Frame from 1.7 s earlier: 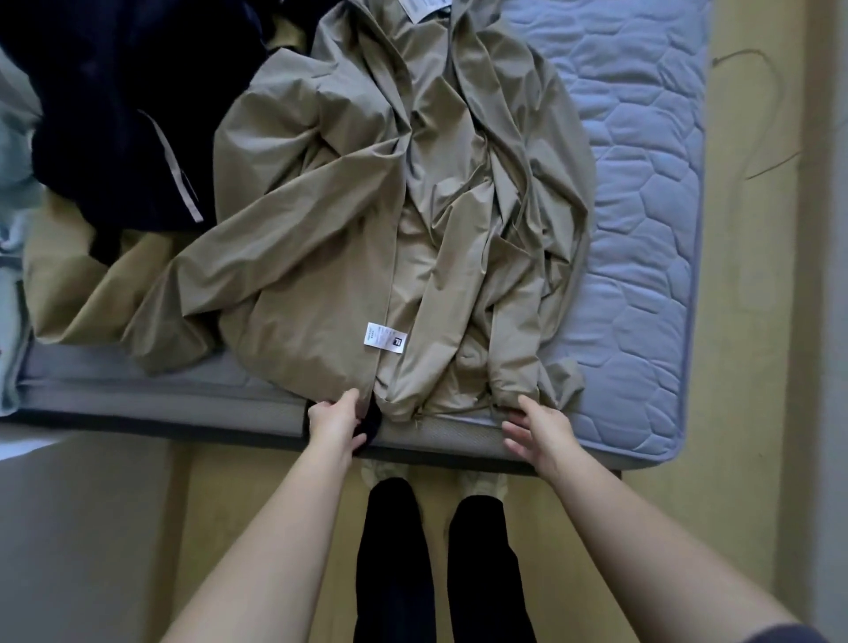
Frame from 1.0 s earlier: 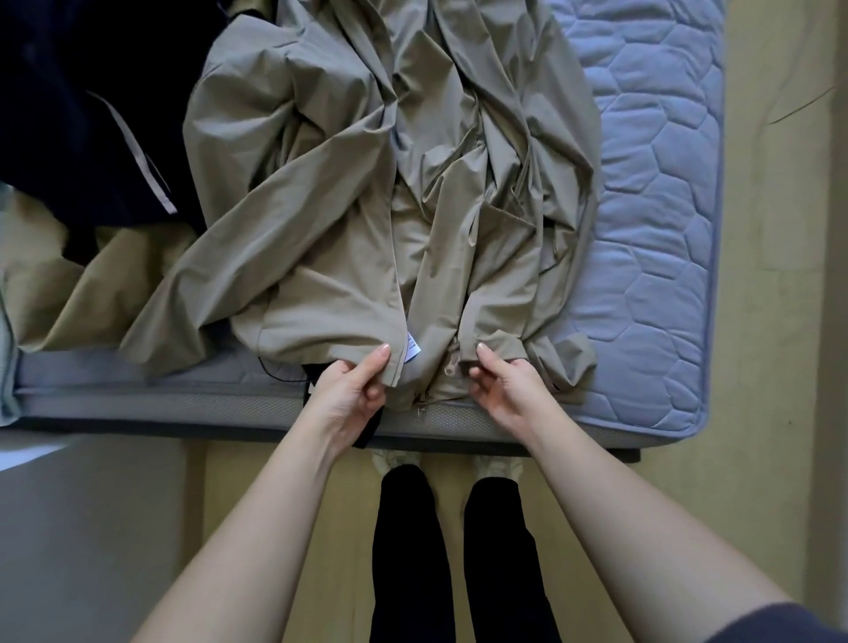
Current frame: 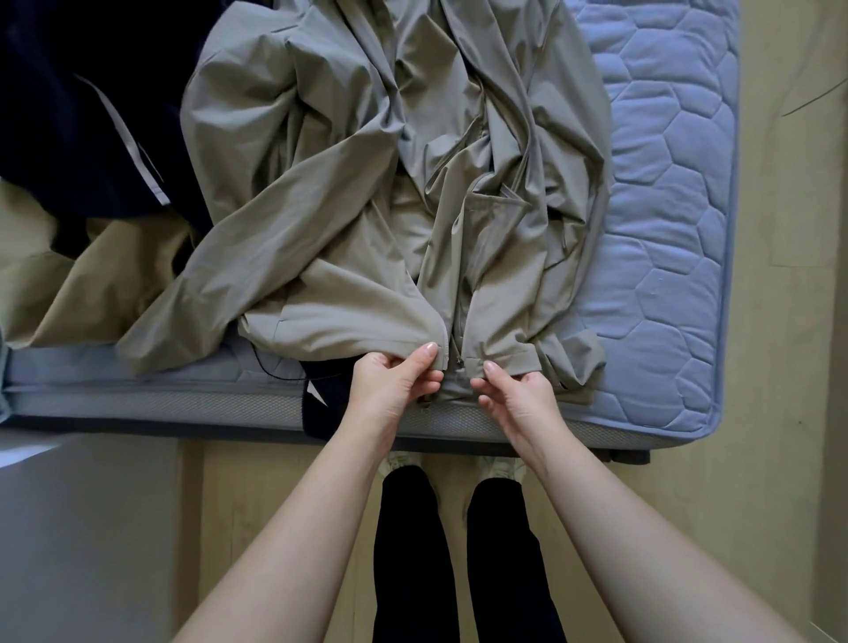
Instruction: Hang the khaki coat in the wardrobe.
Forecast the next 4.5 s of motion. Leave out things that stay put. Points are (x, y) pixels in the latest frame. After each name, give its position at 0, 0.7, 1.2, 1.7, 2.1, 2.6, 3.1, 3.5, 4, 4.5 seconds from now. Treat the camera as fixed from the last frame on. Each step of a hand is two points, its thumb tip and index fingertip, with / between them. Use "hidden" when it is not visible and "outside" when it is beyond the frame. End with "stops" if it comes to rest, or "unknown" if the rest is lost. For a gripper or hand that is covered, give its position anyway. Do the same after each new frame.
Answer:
left hand: (432, 347)/(436, 356) (423, 321)/(423, 331) (426, 326)/(425, 343) (421, 337)/(425, 345) (421, 335)/(426, 340) (414, 330)/(413, 339) (427, 344)/(422, 355) (434, 357)/(437, 374) (429, 353)/(426, 388) (404, 380)/(394, 415)
right hand: (482, 363)/(481, 363) (453, 369)/(438, 361) (457, 369)/(446, 357) (455, 367)/(443, 364) (455, 370)/(443, 362) (449, 359)/(448, 358) (453, 349)/(458, 353) (460, 356)/(460, 363) (441, 369)/(442, 356) (431, 277)/(431, 278)

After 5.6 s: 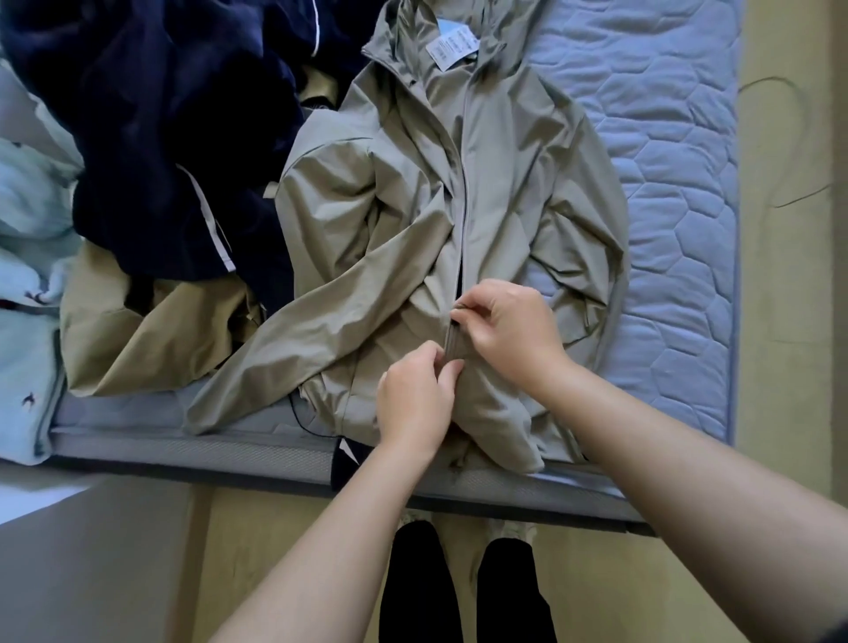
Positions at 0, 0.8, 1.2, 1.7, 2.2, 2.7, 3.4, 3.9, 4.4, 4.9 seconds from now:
left hand: (460, 355)/(444, 370) (438, 359)/(421, 377) (449, 329)/(441, 329) (469, 295)/(470, 285) (466, 288)/(457, 293) (460, 114)/(464, 148) unknown
right hand: (456, 310)/(455, 312) (460, 243)/(459, 250) (463, 228)/(462, 235) (466, 208)/(467, 213) (473, 189)/(474, 197) (496, 150)/(496, 151) unknown

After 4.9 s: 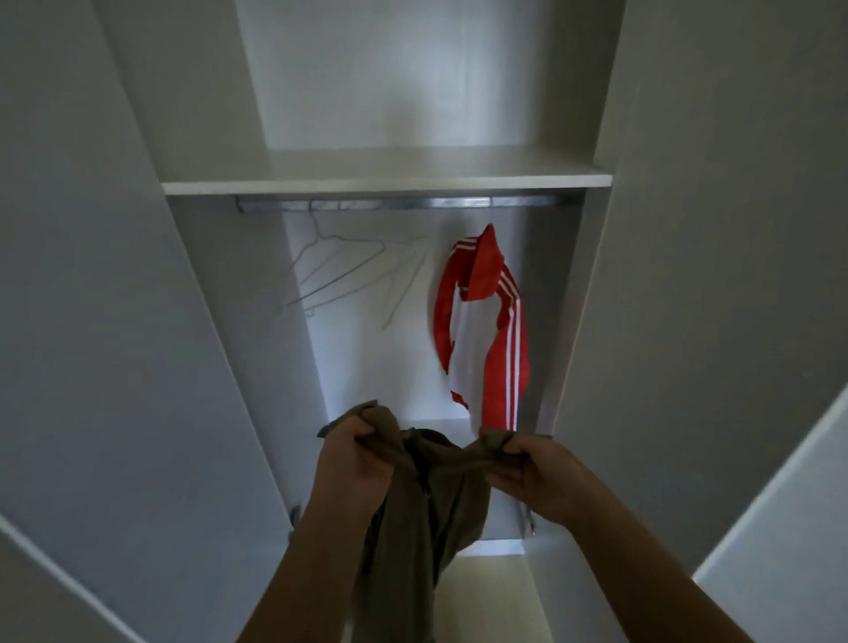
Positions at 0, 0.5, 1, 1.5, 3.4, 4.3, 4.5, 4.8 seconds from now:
khaki hooded coat: (417, 517) (347, 395) (341, 353) (355, 348) (383, 409) (371, 423) (385, 430) (409, 416)
white hanger: (405, 281) (405, 281) (416, 284) (444, 304) (435, 371) (400, 379) (413, 387) (445, 366)
left hand: (376, 423)/(381, 413) (326, 335)/(332, 321) (327, 310)/(329, 302) (342, 291)/(350, 277) (334, 265)/(333, 270) (310, 286)/(305, 279) (303, 285)/(298, 284) (313, 263)/(308, 271)
right hand: (499, 452)/(480, 442) (394, 299)/(398, 305) (411, 249)/(408, 250) (438, 285)/(435, 286) (466, 357)/(451, 390) (413, 375)/(415, 390) (432, 387)/(440, 404) (456, 350)/(458, 374)

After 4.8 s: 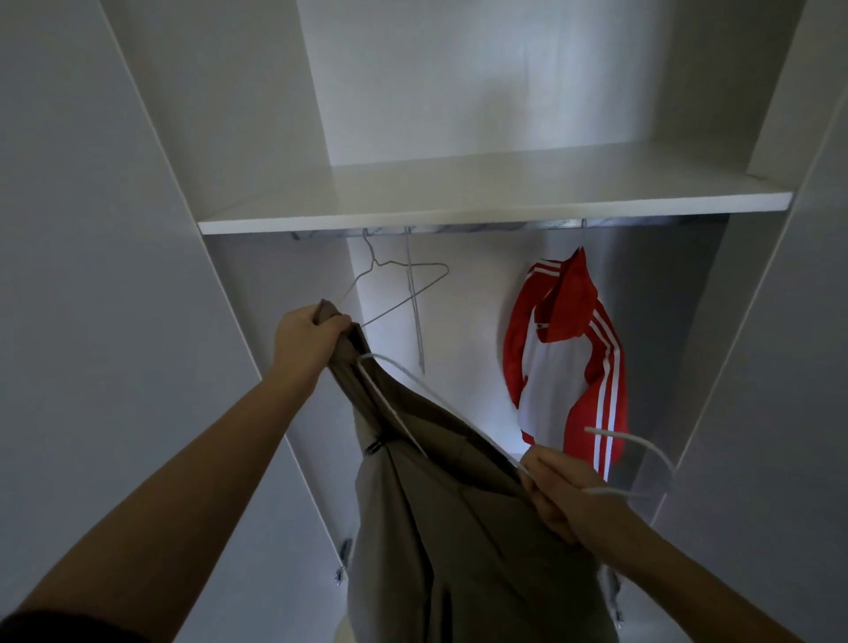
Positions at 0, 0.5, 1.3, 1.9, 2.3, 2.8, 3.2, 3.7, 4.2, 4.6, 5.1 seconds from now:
khaki hooded coat: (457, 530) (459, 499) (470, 471) (447, 427) (458, 421) (451, 413) (469, 410) (511, 386) (516, 363) (531, 385) (537, 359)
white hanger: (510, 461) (531, 428) (551, 359) (536, 328) (493, 282) (489, 280) (516, 308) (528, 319) (536, 307) (538, 325) (541, 289)
left hand: (347, 317)/(341, 328) (341, 296)/(335, 309) (395, 304)/(394, 299) (366, 271)/(371, 282) (425, 294)/(433, 303) (422, 282)/(425, 289) (444, 310)/(438, 319) (489, 321)/(488, 322) (471, 304)/(461, 297) (447, 313)/(439, 318) (426, 326)/(421, 329)
right hand: (526, 454)/(526, 496) (554, 426)/(552, 467) (526, 337)/(525, 361) (509, 303)/(510, 330) (483, 272)/(489, 271) (636, 393)/(663, 403) (601, 345)/(623, 352) (546, 334)/(538, 343) (552, 312)/(549, 326) (557, 329)/(555, 346) (555, 296)/(551, 309)

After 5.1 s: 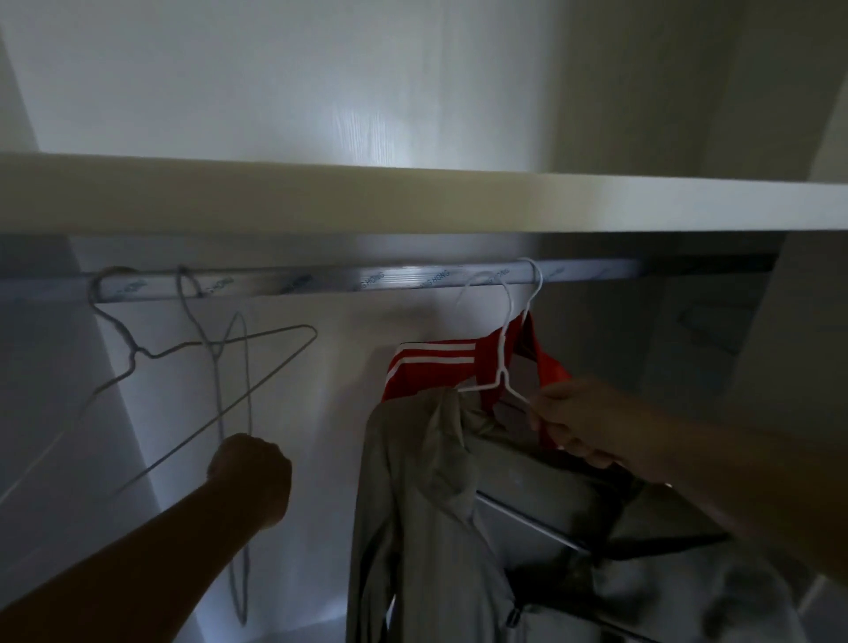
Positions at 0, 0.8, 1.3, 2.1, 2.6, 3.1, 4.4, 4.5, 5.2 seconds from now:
khaki hooded coat: (530, 544) (462, 514) (473, 518) (434, 550) (434, 546) (458, 538) (442, 526) (439, 530) (451, 541)
white hanger: (504, 387) (443, 355) (441, 353) (439, 354) (439, 354) (439, 354) (428, 351) stops
grey wire hanger: (228, 424) (230, 361) stops
left hand: (267, 479)/(255, 484) (336, 495)/(326, 499) (451, 506)/(453, 520) (390, 584)/(404, 605) (419, 565)/(405, 586) (428, 552)/(417, 556) (462, 398)/(463, 413) (463, 399)/(465, 413) (467, 402)/(466, 420)
right hand: (528, 399)/(533, 427) (465, 366)/(457, 388) (504, 406)/(479, 382) (417, 571)/(412, 577) (427, 537)/(429, 537) (463, 452)/(464, 446) (538, 502)/(542, 510) (541, 502)/(539, 501) (507, 438)/(498, 447)

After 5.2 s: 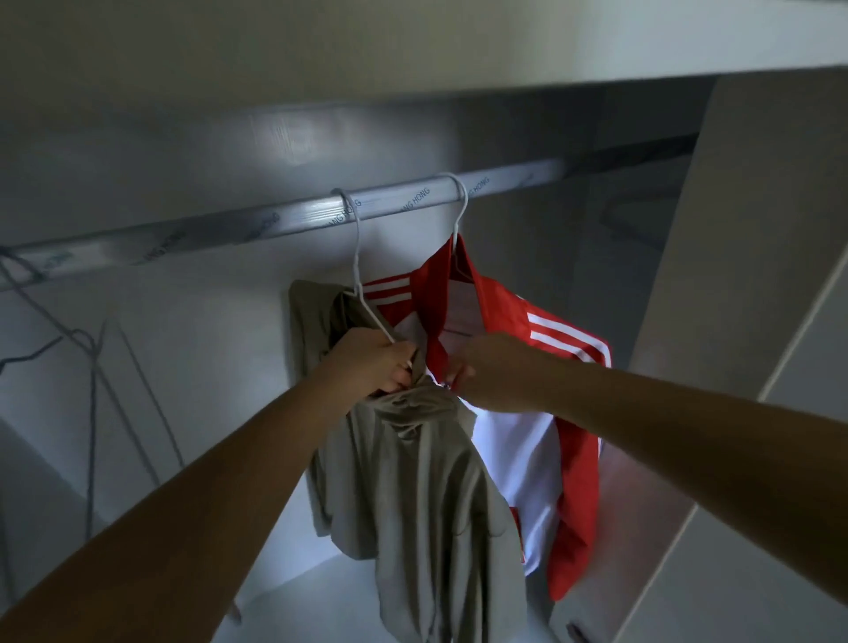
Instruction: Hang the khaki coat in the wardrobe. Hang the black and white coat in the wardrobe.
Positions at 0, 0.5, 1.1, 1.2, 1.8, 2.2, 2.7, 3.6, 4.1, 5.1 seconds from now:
khaki hooded coat: (417, 484) (429, 466) (433, 444) (433, 449) (423, 462) (421, 500) (421, 500) hidden hidden hidden
left hand: (410, 344)/(412, 363) (368, 295)/(372, 315) (300, 305)/(307, 306) (293, 308)/(301, 307) (326, 297)/(335, 300) (415, 393)/(404, 346) unknown
right hand: (456, 372)/(449, 382) (402, 332)/(407, 353) (417, 321)/(410, 323) (419, 320)/(409, 320) (474, 337)/(459, 330) (569, 463)/(550, 395) unknown

